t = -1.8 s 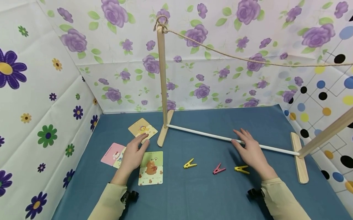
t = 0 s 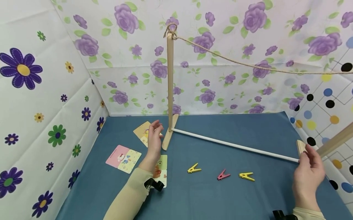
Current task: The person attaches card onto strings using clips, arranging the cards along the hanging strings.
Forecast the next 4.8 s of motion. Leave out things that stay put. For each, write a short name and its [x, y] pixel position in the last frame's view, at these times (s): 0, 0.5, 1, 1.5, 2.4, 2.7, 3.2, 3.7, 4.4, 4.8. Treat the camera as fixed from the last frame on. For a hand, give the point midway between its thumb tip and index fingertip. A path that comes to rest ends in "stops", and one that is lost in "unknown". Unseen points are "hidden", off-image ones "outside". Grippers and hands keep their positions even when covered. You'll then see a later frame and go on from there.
wooden rack with string and white crossbar: [233, 145] [233, 145] [233, 145] [233, 145] [231, 143] [230, 142] [228, 137] [227, 134] stops
left hand: [158, 123] [164, 117] [167, 113] [167, 111] [164, 112] [163, 113] [162, 114] stops
right hand: [299, 148] [322, 153] [320, 149] [317, 147] [311, 140] [308, 136] [301, 125] [294, 118] [290, 115] [291, 114]

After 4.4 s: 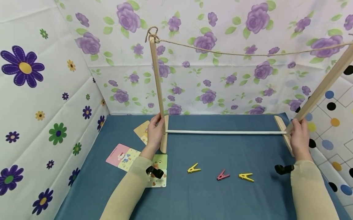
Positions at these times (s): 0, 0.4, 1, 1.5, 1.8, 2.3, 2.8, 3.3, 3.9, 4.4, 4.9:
left hand: [161, 115] [161, 115] [161, 115] [161, 115] [161, 115] [161, 116] [158, 119] [155, 131] [149, 139] [151, 149] [152, 154]
right hand: [291, 116] [292, 116] [294, 117] [294, 120] [295, 124] [289, 129] [277, 134] [268, 139] [260, 143] [251, 150] [242, 161]

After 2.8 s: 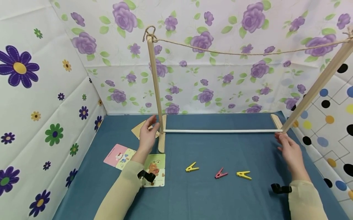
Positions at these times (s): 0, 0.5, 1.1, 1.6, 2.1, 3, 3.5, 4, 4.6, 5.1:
left hand: [156, 119] [153, 130] [147, 139] [149, 149] [150, 153] [151, 158] stops
right hand: [273, 132] [265, 137] [257, 142] [248, 148] [239, 159] [238, 174] stops

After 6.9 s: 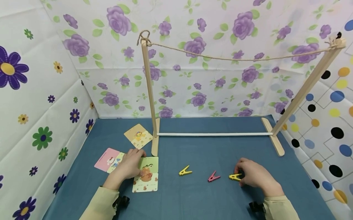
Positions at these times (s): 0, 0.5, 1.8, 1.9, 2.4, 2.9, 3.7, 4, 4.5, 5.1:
green bear card: [146, 174] [146, 174] [146, 171] [147, 171] [149, 167] [153, 165] [158, 160] [159, 160] [159, 156] [164, 148]
yellow clothespin: [236, 177] [236, 177] [235, 168] [234, 166] [234, 163] [230, 162] [227, 158] [225, 158] [226, 158] [226, 148]
left hand: [144, 164] [144, 164] [141, 154] [142, 154] [143, 155] [146, 161] [148, 157] [149, 156] [149, 154] [154, 147]
right hand: [234, 179] [233, 177] [230, 168] [230, 167] [230, 162] [227, 162] [224, 157] [223, 158] [224, 156] [224, 148]

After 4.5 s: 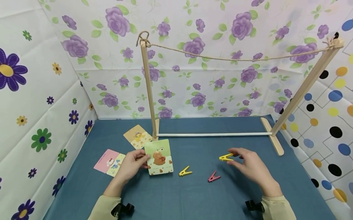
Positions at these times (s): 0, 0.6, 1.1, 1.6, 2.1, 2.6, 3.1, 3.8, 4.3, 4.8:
green bear card: [159, 157] [164, 149] [167, 145] [169, 143] [171, 142] [175, 140] [178, 138] [179, 136] stops
yellow clothespin: [226, 158] [226, 148] [225, 143] [225, 140] [225, 137] [224, 133] [224, 130] [224, 127] [225, 125] [224, 124]
left hand: [149, 155] [154, 147] [157, 144] [158, 141] [161, 140] [165, 139] [168, 137] [169, 134] stops
right hand: [224, 156] [224, 148] [224, 143] [225, 140] [226, 136] [226, 133] [225, 130] [225, 126] [227, 124] [226, 123]

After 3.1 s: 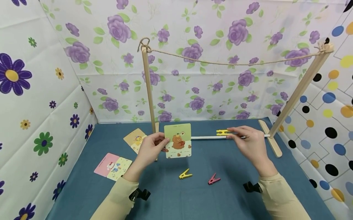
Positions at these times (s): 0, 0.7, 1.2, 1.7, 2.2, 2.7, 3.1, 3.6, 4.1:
green bear card: [178, 141] [179, 138] [180, 137] [180, 136] [180, 130] [181, 119] [181, 114] [183, 108] [183, 102]
yellow clothespin: [223, 132] [222, 129] [224, 127] [223, 125] [220, 118] [216, 106] [215, 101] [214, 95] [211, 85]
left hand: [168, 139] [169, 136] [170, 135] [170, 134] [170, 129] [171, 119] [170, 113] [172, 107] [172, 100]
right hand: [224, 132] [224, 128] [225, 126] [224, 125] [223, 117] [219, 105] [218, 99] [216, 94] [214, 83]

